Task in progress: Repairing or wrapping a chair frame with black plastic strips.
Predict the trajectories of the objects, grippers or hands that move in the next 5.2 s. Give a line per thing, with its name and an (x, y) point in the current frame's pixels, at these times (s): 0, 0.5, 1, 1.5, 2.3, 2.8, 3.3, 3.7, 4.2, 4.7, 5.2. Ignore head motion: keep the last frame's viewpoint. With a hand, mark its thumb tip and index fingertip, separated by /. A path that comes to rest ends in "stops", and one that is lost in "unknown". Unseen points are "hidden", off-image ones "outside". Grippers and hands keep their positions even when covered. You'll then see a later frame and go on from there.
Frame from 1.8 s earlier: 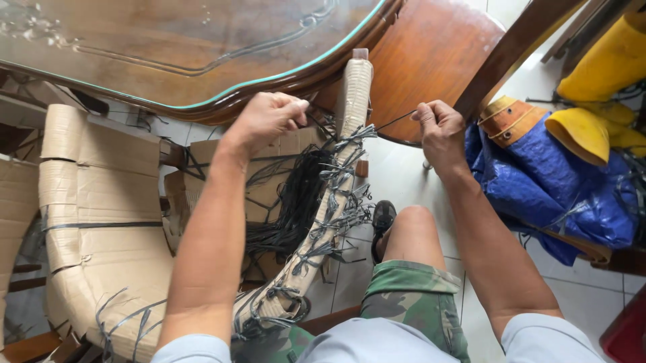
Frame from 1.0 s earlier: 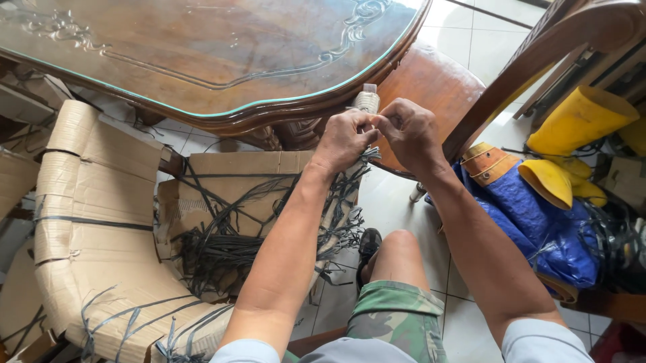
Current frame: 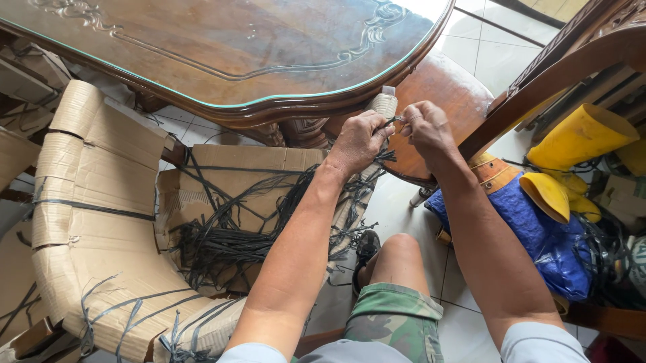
black plastic strip: (393, 120) (389, 120) (390, 124) (382, 130) (378, 128) (380, 130) (386, 128) (376, 122) (389, 127) (391, 131) (396, 124)
left hand: (393, 130)/(390, 135) (393, 132)/(392, 134) (392, 125)/(394, 124) (376, 116)/(378, 116) (375, 125)/(373, 130) (360, 124)/(357, 134) (372, 109)/(370, 124) (363, 128)/(362, 137) (368, 124)/(364, 137) (387, 109)/(384, 124) (398, 134)/(398, 126)
right hand: (413, 105)/(405, 113) (394, 120)/(385, 116) (396, 122)/(396, 126) (378, 134)/(377, 123) (381, 124)/(381, 130) (405, 132)/(402, 144) (408, 119)/(402, 131) (375, 104)/(374, 113) (421, 114)/(413, 126) (421, 128)/(415, 141) (403, 111)/(401, 123)

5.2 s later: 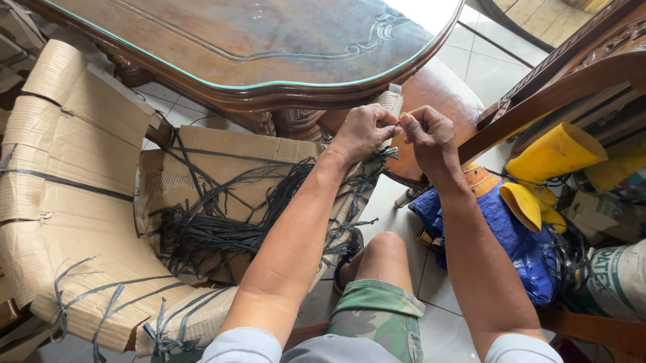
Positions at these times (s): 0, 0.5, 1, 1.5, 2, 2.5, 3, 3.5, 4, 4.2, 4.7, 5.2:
black plastic strip: (397, 125) (394, 120) (386, 124) (386, 115) (386, 124) (384, 122) (390, 128) (387, 130) (387, 130) (376, 123) (382, 119) (376, 122)
left hand: (397, 135)/(398, 127) (398, 130)/(394, 128) (385, 114)/(382, 106) (383, 127)/(381, 104) (383, 127)/(381, 107) (377, 123)/(364, 105) (383, 127)/(387, 113) (381, 116)/(382, 116) (379, 110)/(381, 114) (360, 111)/(363, 113) (378, 89)/(382, 94) (367, 100)/(362, 126)
right hand: (406, 113)/(402, 124) (401, 117)/(397, 122) (391, 123)/(394, 124) (393, 120)/(396, 119) (388, 126)/(386, 123) (390, 124)/(390, 121) (419, 113)/(416, 116) (412, 119)/(416, 94) (398, 132)/(397, 137) (385, 123)/(386, 127) (392, 120)/(390, 135) (392, 122)/(389, 135)

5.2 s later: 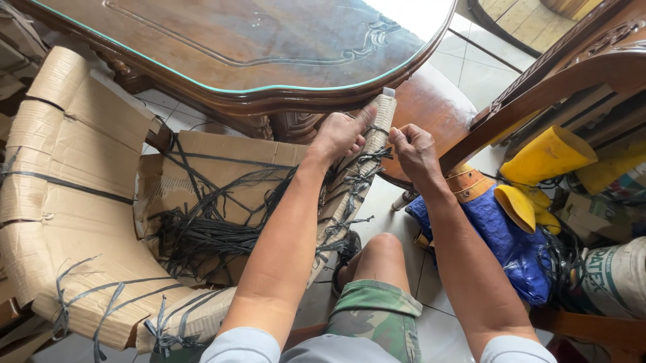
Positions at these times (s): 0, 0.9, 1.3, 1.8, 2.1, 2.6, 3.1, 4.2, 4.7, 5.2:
black plastic strip: (378, 129) (383, 130) (391, 129) (396, 128) (397, 130) (387, 134) (385, 136) (386, 139) (386, 133) (381, 138)
left hand: (369, 107)/(365, 132) (390, 116)/(382, 122) (392, 138)/(398, 133) (396, 137)/(396, 134) (393, 130)/(392, 127) (387, 133)/(384, 126) (381, 132)/(377, 119) (390, 133)/(385, 133) (387, 130)/(385, 131) (369, 136)/(363, 123)
right hand: (394, 129)/(391, 141) (393, 135)/(390, 143) (396, 130)/(400, 137) (400, 128)/(395, 127) (406, 129)/(404, 133) (388, 145)/(388, 146) (395, 142)/(394, 143) (390, 140)/(381, 132) (391, 139)/(389, 136) (392, 146)/(392, 138)

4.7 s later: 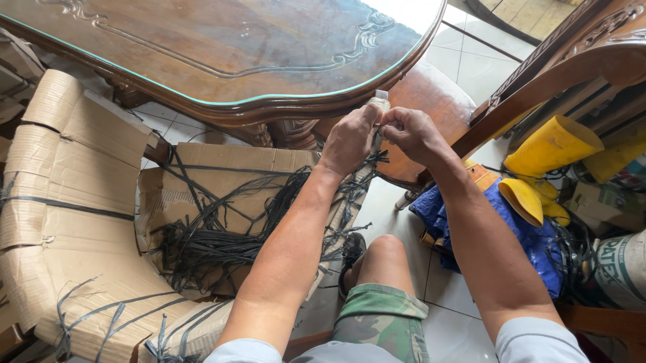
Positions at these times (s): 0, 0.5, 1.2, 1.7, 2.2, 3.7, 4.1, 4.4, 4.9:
cardboard-wrapped wooden armchair: hidden hidden outside outside outside outside outside outside (62, 269)
left hand: (379, 123)/(377, 124) (362, 130)/(355, 117) (525, 226)/(531, 197) unknown
right hand: (385, 132)/(383, 129) (386, 139)/(386, 131) (395, 229)/(399, 217) (386, 216)/(393, 204) (377, 220)/(390, 206) (503, 201)/(515, 180) unknown

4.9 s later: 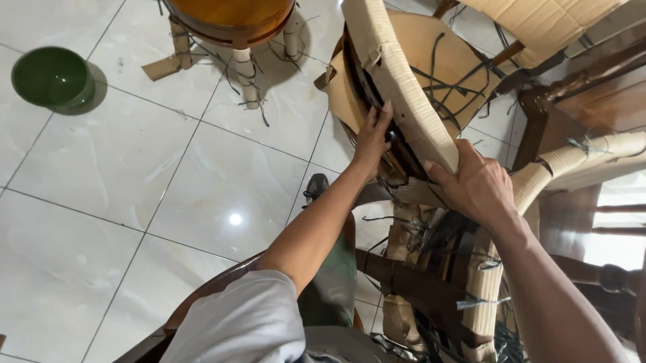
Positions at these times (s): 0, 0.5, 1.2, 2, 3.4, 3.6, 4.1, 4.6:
cardboard-wrapped wooden armchair: (429, 76) (420, 81) (426, 73) (441, 52) outside stops
left hand: (390, 104)/(373, 109) (380, 108)/(375, 121) (383, 56)/(378, 83) (376, 63)/(381, 75) (330, 196)/(328, 199) (348, 191)/(345, 197) (382, 205)/(358, 184) (386, 205)/(364, 191)
right hand: (426, 168)/(449, 151) (423, 171)/(446, 163) (426, 112)/(454, 114) (424, 116)/(451, 118) (512, 263)/(509, 257) (507, 273)/(502, 269) (598, 265)/(590, 260) (493, 242)/(490, 228)

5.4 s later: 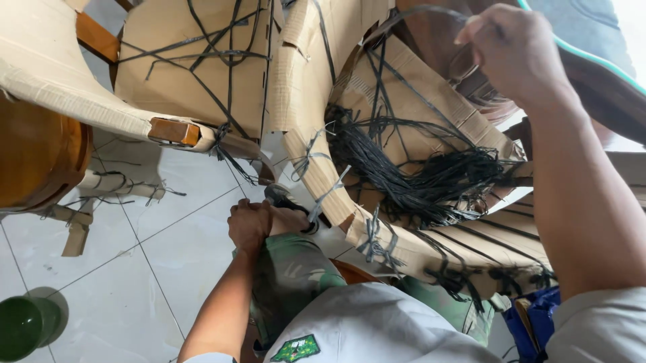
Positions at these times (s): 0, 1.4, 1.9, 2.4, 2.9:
black plastic strip: (414, 12) (536, 14) (487, 72) (434, 104) (442, 83)
left hand: (266, 202)/(250, 203) (472, 156)/(469, 134) (461, 128)/(451, 139) (425, 94)/(415, 120) (440, 80)/(426, 110)
right hand: (479, 27)/(463, 42) (555, 31)/(523, 42) (490, 54)/(475, 76) (420, 139)/(428, 68) (442, 96)/(451, 102)

